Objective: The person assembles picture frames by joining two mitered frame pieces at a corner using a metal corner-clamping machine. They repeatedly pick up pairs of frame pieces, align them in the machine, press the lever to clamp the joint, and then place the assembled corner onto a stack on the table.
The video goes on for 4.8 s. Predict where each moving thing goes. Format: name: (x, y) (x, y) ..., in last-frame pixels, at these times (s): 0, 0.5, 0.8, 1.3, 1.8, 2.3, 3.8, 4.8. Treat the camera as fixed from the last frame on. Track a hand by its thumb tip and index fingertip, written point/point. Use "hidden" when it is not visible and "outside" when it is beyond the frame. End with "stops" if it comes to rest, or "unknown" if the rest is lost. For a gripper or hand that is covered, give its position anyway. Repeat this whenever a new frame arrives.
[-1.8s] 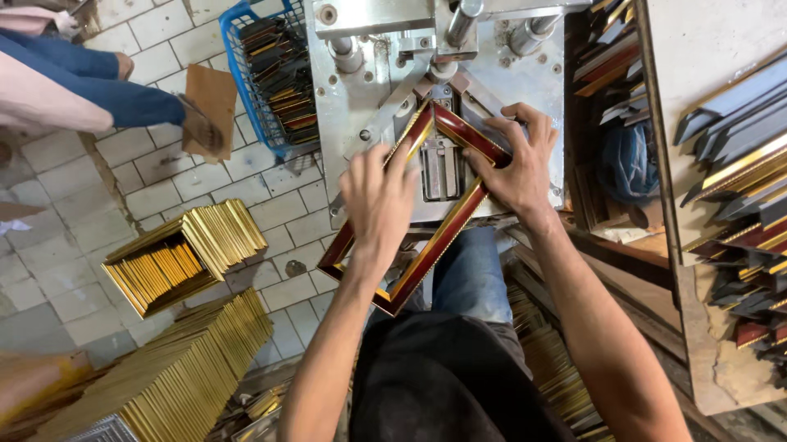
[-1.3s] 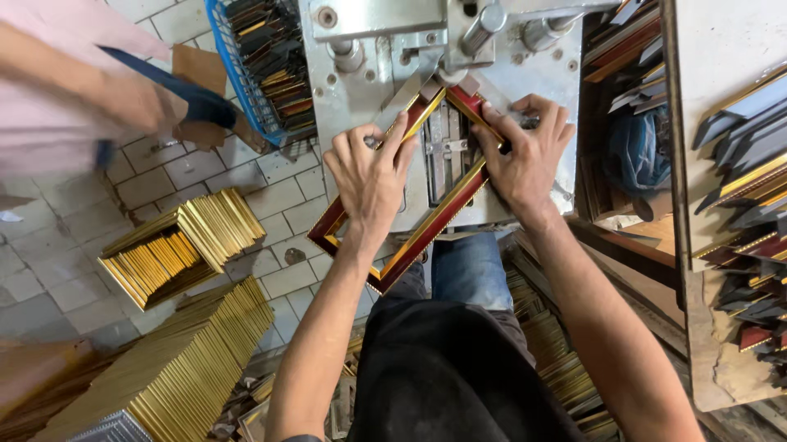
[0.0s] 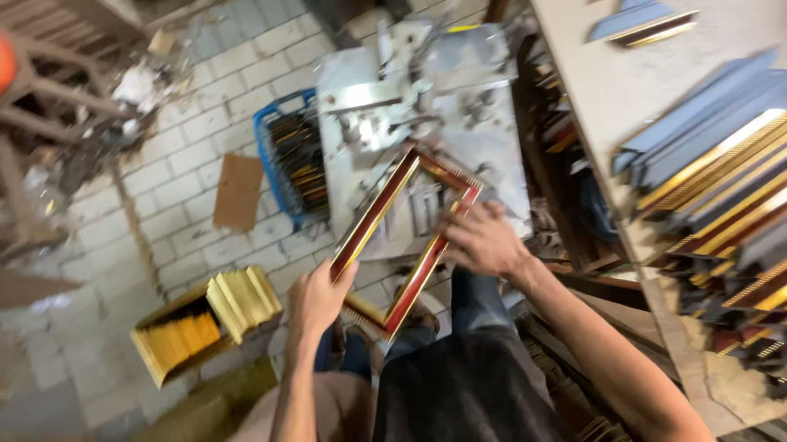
red and gold picture frame: (406, 239) (771, 60) outside hidden hidden hidden hidden hidden
short red and gold frame piece: hidden outside outside outside outside outside (525, 304) (416, 237)
left hand: (354, 265)/(338, 270) (397, 203)/(366, 191) (411, 210)/(392, 199) (417, 203)/(403, 193) (417, 202)/(402, 194) (416, 196)/(405, 186) (493, 308)/(497, 290) (413, 266)/(406, 249)
right hand: (445, 259)/(440, 233) (765, 127)/(786, 127) outside outside outside outside (581, 320)/(581, 302) (759, 255)/(754, 235)

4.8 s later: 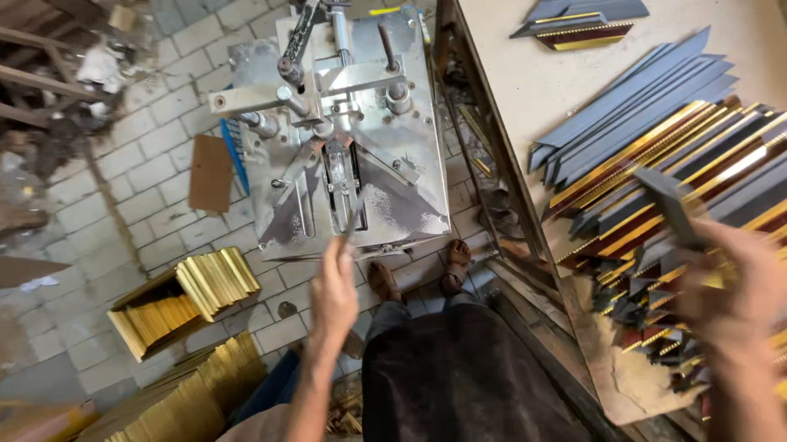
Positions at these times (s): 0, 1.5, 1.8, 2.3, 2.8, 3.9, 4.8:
short red and gold frame piece: (346, 231) (331, 172) (333, 167) (322, 176) (315, 212) stops
long red and gold frame piece: (682, 227) (409, 189) (414, 191) (398, 216) stops
short red and gold frame piece: hidden hidden hidden hidden (570, 26) (306, 187) (329, 169)
long red and gold frame piece: hidden hidden hidden hidden (591, 211) (415, 222) (412, 191)
left hand: (345, 259)/(339, 242) (334, 194)/(323, 177) (329, 188)/(320, 173) (325, 205)/(315, 187) (524, 80)/(534, 44) (301, 210)/(294, 196) (335, 194)/(326, 176)
right hand: (676, 249)/(671, 230) (388, 184)/(392, 173) (387, 184)/(392, 168) (440, 186)/(433, 157) (635, 162)/(618, 138) (411, 238)/(393, 213) (388, 186)/(386, 165)

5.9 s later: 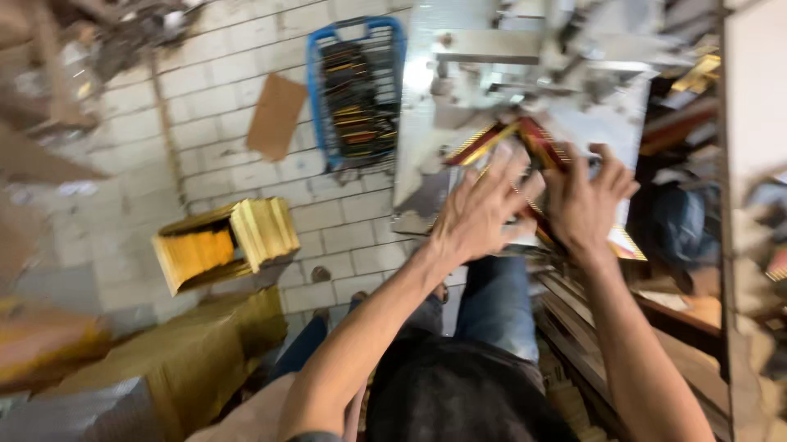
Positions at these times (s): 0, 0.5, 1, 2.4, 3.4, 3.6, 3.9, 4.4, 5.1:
short red and gold frame piece: hidden (372, 301) (404, 260) (324, 244) (546, 152) (544, 154) (541, 156) (547, 152) outside
long red and gold frame piece: (547, 231) (444, 235) (450, 179) (406, 179) (494, 239) (494, 239) (495, 238) (488, 242) outside
short red and gold frame piece: (482, 144) (495, 168) (539, 156) (514, 185) (402, 257) (404, 259) (404, 260) (413, 259) outside
long red and gold frame piece: (578, 187) (571, 261) (487, 248) (428, 260) (442, 183) (443, 185) (441, 189) (450, 169) outside
left hand: (514, 216)/(519, 180) (428, 248)/(423, 226) (463, 184)/(463, 159) (330, 287)/(339, 283) (469, 178)/(463, 158) (476, 176)/(471, 152) (476, 178)/(467, 162) (442, 200)/(414, 163) (529, 165)/(509, 122)
right hand: (550, 182)/(566, 157) (526, 180)/(514, 151) (537, 166)/(553, 156) (529, 191)/(561, 151) (539, 174)/(553, 158) (536, 173)/(551, 159) (533, 176)/(551, 166) (527, 188)/(548, 158) outside

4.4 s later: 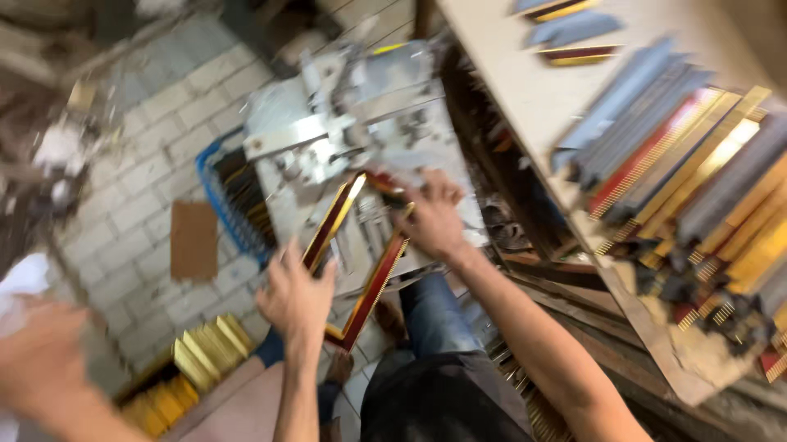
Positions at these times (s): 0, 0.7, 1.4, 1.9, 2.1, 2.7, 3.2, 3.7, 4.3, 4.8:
short red and gold frame piece: (389, 192) (510, 65) hidden hidden hidden hidden hidden hidden hidden hidden
long red and gold frame piece: (375, 282) (614, 130) hidden hidden hidden hidden hidden hidden hidden hidden
short red and gold frame piece: (320, 325) outside hidden hidden hidden hidden hidden hidden hidden hidden
long red and gold frame piece: (327, 233) (688, 30) hidden hidden hidden hidden hidden hidden hidden hidden
short red and gold frame piece: (578, 55) (578, 55) (573, 74) (474, 162) (385, 233) (344, 203) stops
long red and gold frame piece: hidden hidden hidden (581, 142) (644, 87) (433, 237) (442, 218) (436, 211) (438, 207) (430, 213)
left hand: (333, 261)/(295, 241) (382, 206)/(347, 181) (539, 102)/(539, 82) (457, 180)/(453, 177) (382, 246)/(377, 235) (347, 233)/(342, 215) (352, 226)/(341, 210) (355, 228)/(344, 211) (353, 221)/(344, 206) (344, 227)/(335, 218)
right hand: (398, 222)/(400, 193) (670, 132)/(664, 125) outside (615, 133)/(584, 119) (642, 109)/(622, 97) (454, 236)/(432, 237) (433, 230)/(429, 213) (416, 211)/(411, 192) (415, 206)/(418, 198) (417, 224)/(414, 199)

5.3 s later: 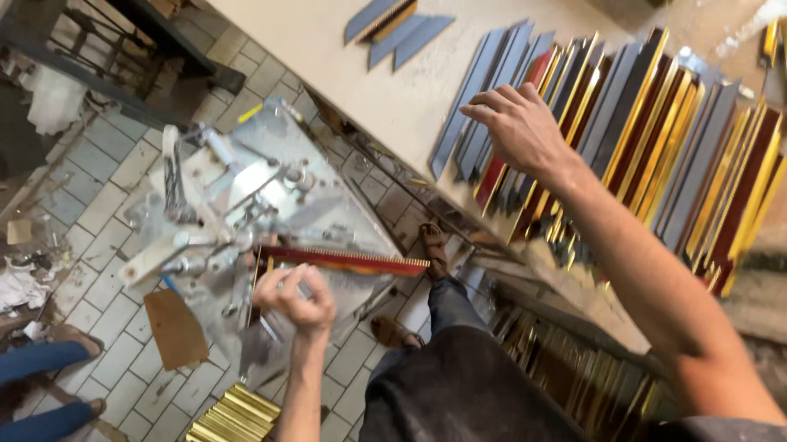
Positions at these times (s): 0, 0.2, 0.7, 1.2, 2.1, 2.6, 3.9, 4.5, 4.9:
short red and gold frame piece: (258, 285) (258, 285) (258, 285) (258, 285) (258, 285) (258, 285) hidden outside (273, 403)
long red and gold frame piece: (344, 260) (344, 260) (344, 260) (344, 260) (344, 260) (344, 260) (347, 289) (253, 341) (260, 314)
short red and gold frame piece: (396, 41) (396, 41) (398, 62) (395, 63) (251, 318) (260, 268) (258, 271) (317, 273) (297, 242)
long red and gold frame piece: (510, 135) (510, 135) (510, 135) (531, 163) (335, 267) (333, 254) (332, 254) (397, 321) (317, 330)
left hand: (307, 269)/(301, 268) (365, 156)/(361, 140) (383, 91)/(372, 75) (375, 95)/(371, 90) (264, 347)/(247, 336) (278, 287)/(262, 281) (331, 294)/(306, 274) (269, 375)/(247, 369) (281, 300)/(263, 287)
right hand: (490, 122)/(467, 112) (550, 99)/(519, 88) (580, 159)/(552, 141) (564, 151)/(541, 132) (370, 273)/(328, 260) (351, 257)/(340, 242) (333, 254)/(322, 230) (347, 261)/(326, 254) (316, 246)/(312, 229)

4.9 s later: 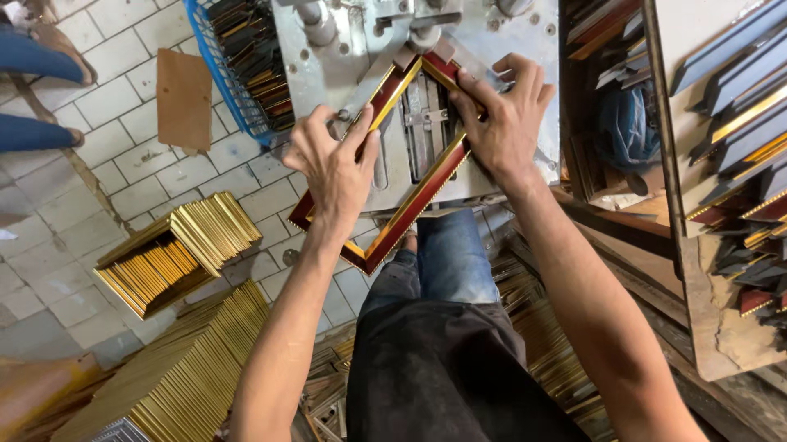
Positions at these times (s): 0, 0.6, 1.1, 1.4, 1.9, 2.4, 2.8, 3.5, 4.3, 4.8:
short red and gold frame piece: (332, 243) (330, 246) (330, 238) (234, 280) (450, 137) (453, 80) (450, 87) (443, 85) hidden hidden
long red and gold frame piece: (354, 141) (358, 150) (355, 137) (292, 161) (406, 229) (421, 200) (424, 202) (409, 205) hidden hidden
short red and gold frame piece: (450, 80) (452, 97) (452, 77) (426, 126) (288, 275) (330, 242) (329, 248) (330, 254) hidden hidden
long red and gold frame piece: (422, 196) (425, 202) (420, 193) (367, 246) (331, 195) (355, 141) (356, 145) (347, 139) hidden hidden
left hand: (379, 139)/(370, 113) (393, 131)/(381, 117) (344, 236)/(311, 232) (280, 305)/(280, 288) (426, 96)/(414, 112) (385, 127)/(373, 104) (389, 129)/(378, 105) (327, 196)/(301, 210) (432, 146)/(413, 130) (433, 138)/(413, 120)
right hand: (456, 100)/(465, 76) (452, 108)/(472, 97) (460, 126)/(469, 72) (462, 109)/(493, 56) (466, 143)/(478, 73) (455, 105)/(472, 86) (453, 109)/(469, 93) (437, 161)/(432, 140) outside outside

